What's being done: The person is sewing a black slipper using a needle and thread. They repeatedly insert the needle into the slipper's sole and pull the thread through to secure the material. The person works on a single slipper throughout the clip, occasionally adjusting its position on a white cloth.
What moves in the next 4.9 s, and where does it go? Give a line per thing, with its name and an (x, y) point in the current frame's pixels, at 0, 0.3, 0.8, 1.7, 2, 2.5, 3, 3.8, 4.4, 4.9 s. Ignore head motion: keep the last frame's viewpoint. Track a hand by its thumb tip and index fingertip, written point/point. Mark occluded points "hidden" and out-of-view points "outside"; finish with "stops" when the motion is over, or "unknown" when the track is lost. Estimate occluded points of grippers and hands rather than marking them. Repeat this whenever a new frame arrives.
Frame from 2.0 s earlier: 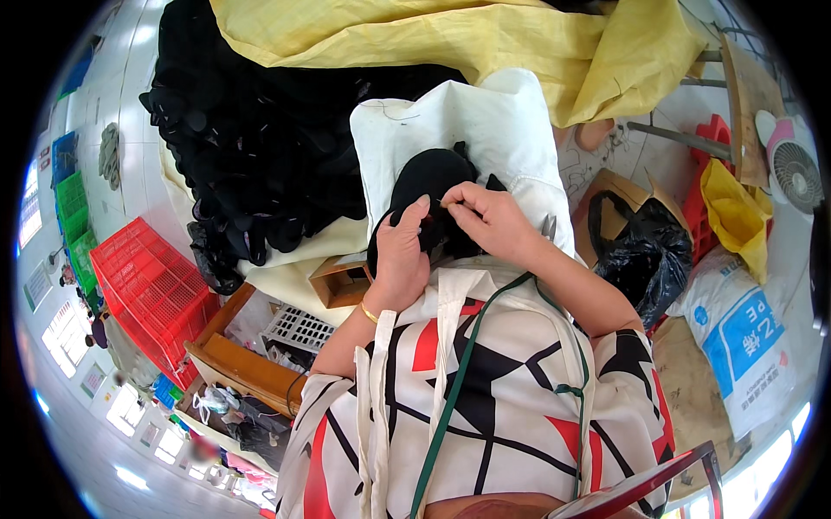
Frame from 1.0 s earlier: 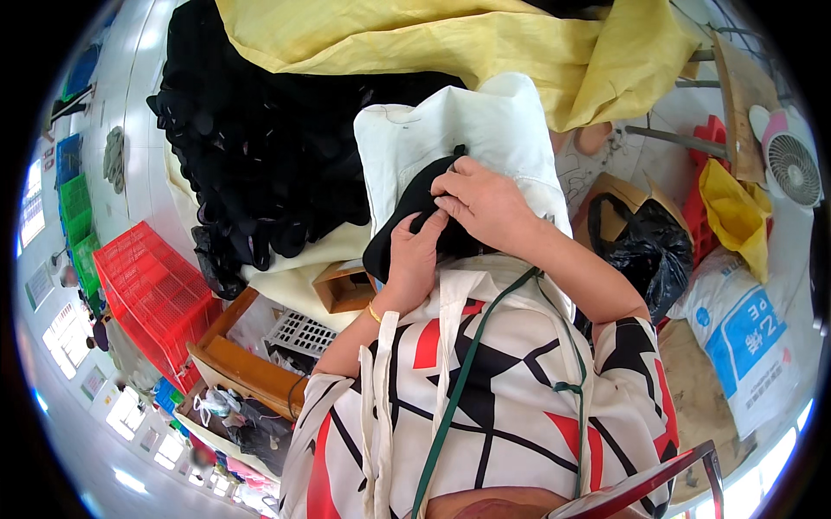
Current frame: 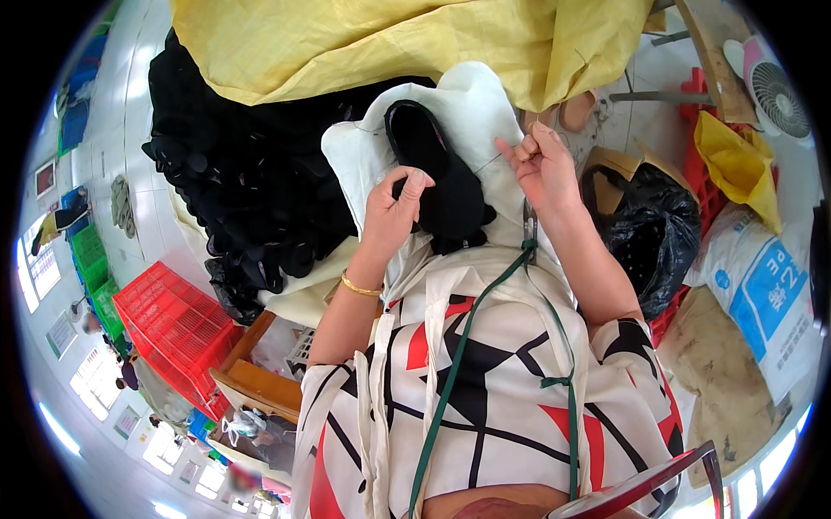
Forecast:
needle with black thread: (525, 138) (573, 128) (557, 128) (430, 199) (430, 199) (430, 199) (441, 207) (449, 203) (425, 194) (424, 179)
small black bow with silver center: (403, 188) (412, 191) (408, 200) (423, 196) (422, 196) (422, 196) (440, 207) (449, 204) (442, 203) (420, 223)
left hand: (420, 170)/(428, 186) (432, 189)/(428, 187) (419, 204)/(417, 195) (411, 196)/(425, 191) (410, 195)/(426, 191) (411, 194)/(425, 191) (428, 204)/(429, 198) (437, 204)/(436, 198) (446, 210)/(445, 205) (431, 223)/(430, 219)
right hand: (538, 124)/(538, 133) (587, 120)/(585, 124) (572, 126)/(573, 121) (450, 206)/(443, 201) (449, 207)/(442, 202) (449, 208)/(441, 201) (451, 211)/(450, 214) (455, 209)/(457, 209) (442, 202)/(443, 189) (431, 183)/(444, 187)

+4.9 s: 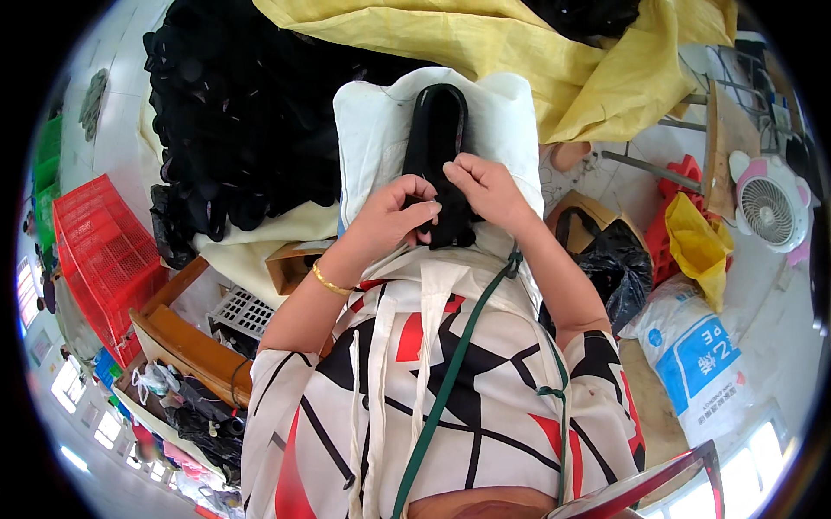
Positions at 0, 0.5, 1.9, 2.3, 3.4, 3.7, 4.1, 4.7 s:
black slipper: (436, 158) (436, 158) (432, 172) stops
needle with black thread: (444, 166) (436, 211) (448, 209) (439, 212) (418, 209) stops
small black bow with silver center: (426, 208) (423, 218) (432, 237) stops
left hand: (438, 211)/(436, 207) (432, 227)/(430, 217) (430, 239)/(434, 226) stops
right hand: (447, 172)/(455, 181) (443, 215)/(449, 215) (468, 215)/(461, 209) (460, 219)/(452, 213) (438, 203)/(438, 196) (447, 207)/(442, 199) (442, 211)/(445, 208) (452, 203)/(448, 194)

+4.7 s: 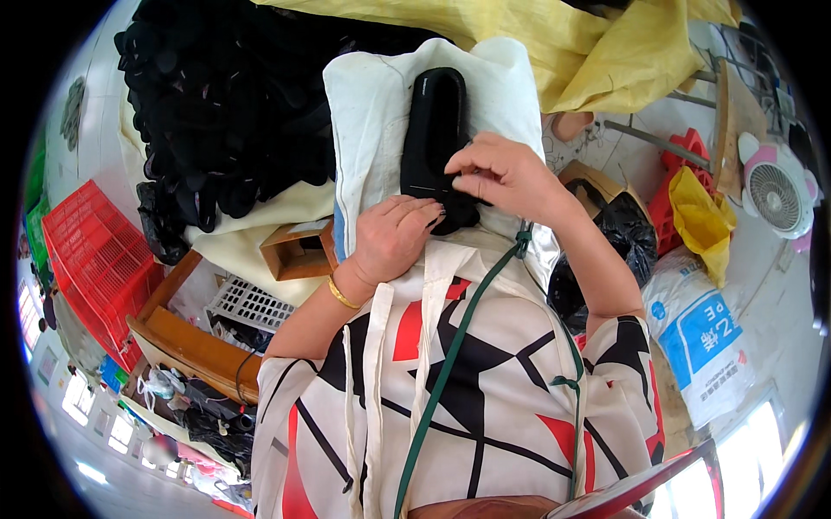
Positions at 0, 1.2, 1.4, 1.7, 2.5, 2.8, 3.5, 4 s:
thread snips on green cord: hidden (499, 215) (472, 218) (471, 216) (515, 192) (529, 185) stops
right hand: (460, 182)/(455, 172) (501, 228)/(507, 216) (467, 223)/(486, 221) (466, 221)/(489, 222) (500, 194)/(512, 195) (482, 194)/(482, 182) (473, 143)/(467, 129) (428, 153)/(431, 151)

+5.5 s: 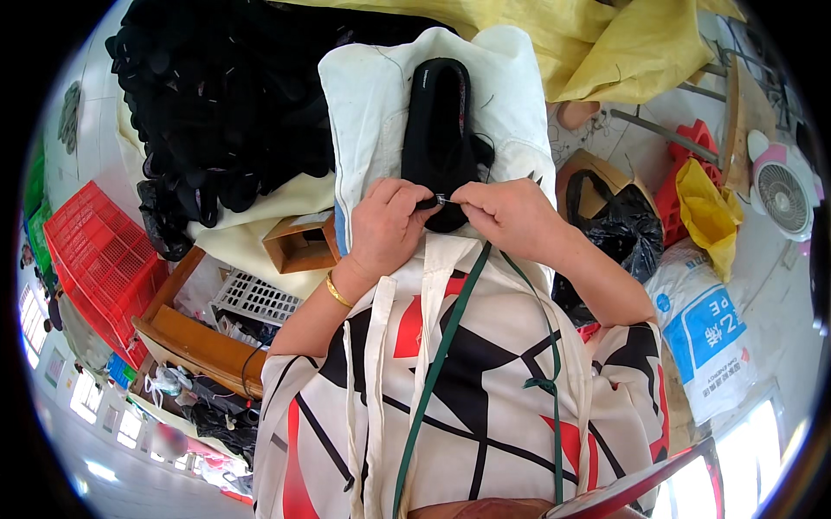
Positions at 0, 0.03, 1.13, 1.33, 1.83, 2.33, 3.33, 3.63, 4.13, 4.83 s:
black slipper: (438, 144) (438, 144) (436, 136) (434, 134) (436, 142) (443, 144) (441, 138) (435, 160) (438, 146) (415, 174)
needle with black thread: (448, 200) (448, 200) (431, 186) (422, 181) (437, 148) (639, 89) hidden hidden (465, 99) (522, 161)
small black bow with silver center: (440, 199) (440, 198) (433, 199) (434, 198) (437, 197) (439, 199) (408, 189) (406, 186) (440, 185) (440, 185)
left hand: (428, 208)/(427, 196) (428, 208)/(427, 196) (421, 214)/(432, 201) (417, 210)/(432, 197) (428, 209)/(433, 195) (427, 210)/(435, 195) (422, 199)/(423, 186) (421, 193)/(420, 182) (434, 219)/(418, 205) (374, 96)/(378, 87)
right hand: (470, 208)/(460, 200) (470, 208)/(460, 200) (443, 187)/(442, 178) (427, 178)/(432, 174) (430, 122)/(432, 138) (665, 74)/(654, 66) (428, 158)/(435, 151) (429, 102)/(436, 104) (469, 105)/(475, 111) (526, 163)/(531, 161)

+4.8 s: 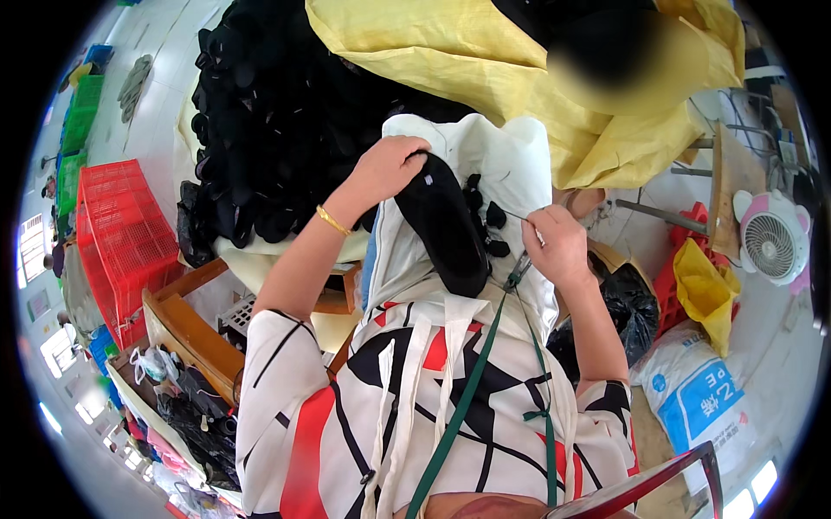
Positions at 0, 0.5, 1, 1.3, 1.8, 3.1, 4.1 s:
needle with black thread: (525, 221) (432, 171) (430, 183) (430, 185) (430, 186) (529, 174) (425, 189)
small black bow with silver center: (428, 180) (421, 177) (427, 186) (428, 189) (429, 191) (416, 186) (406, 193)
left hand: (422, 156)/(426, 150) (418, 186)/(407, 175) (419, 193)/(413, 180) (421, 196)/(415, 188) (423, 196)/(415, 192) (411, 187)/(409, 179) (409, 181)/(405, 189)
right hand: (528, 224)/(532, 222) (443, 168)/(442, 153) (438, 192)/(435, 175) (438, 192)/(435, 177) (435, 195)/(441, 185) (541, 180)/(534, 172) (439, 197)/(438, 192)

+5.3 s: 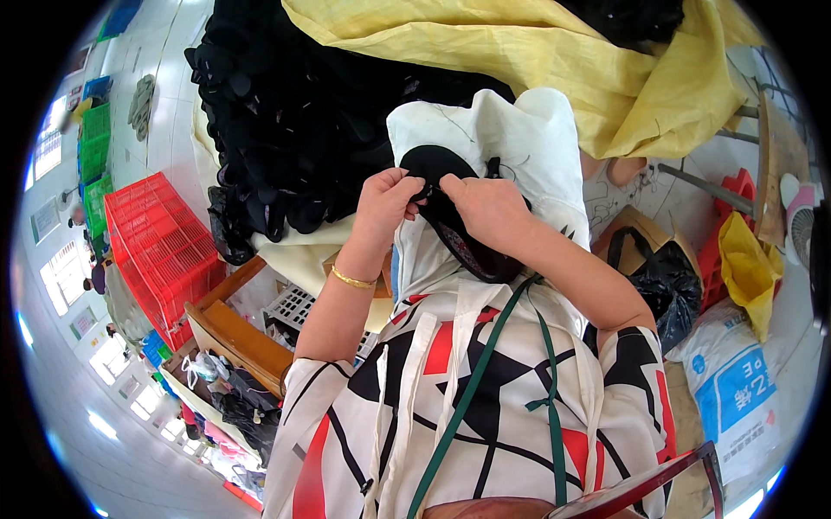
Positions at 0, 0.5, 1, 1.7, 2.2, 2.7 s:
black slipper: (454, 218) (453, 220) (457, 214) (444, 200) (448, 205) (463, 211)
left hand: (419, 179)/(421, 187) (421, 177)/(424, 182) (412, 173)/(415, 175) (396, 158)/(395, 168) (406, 156)/(402, 168) (420, 164)/(421, 166)
right hand: (461, 200)/(458, 192) (453, 198)/(455, 190) (483, 157)/(481, 148) (786, 256)/(787, 267) (787, 240)/(785, 238) (773, 234)/(775, 239)

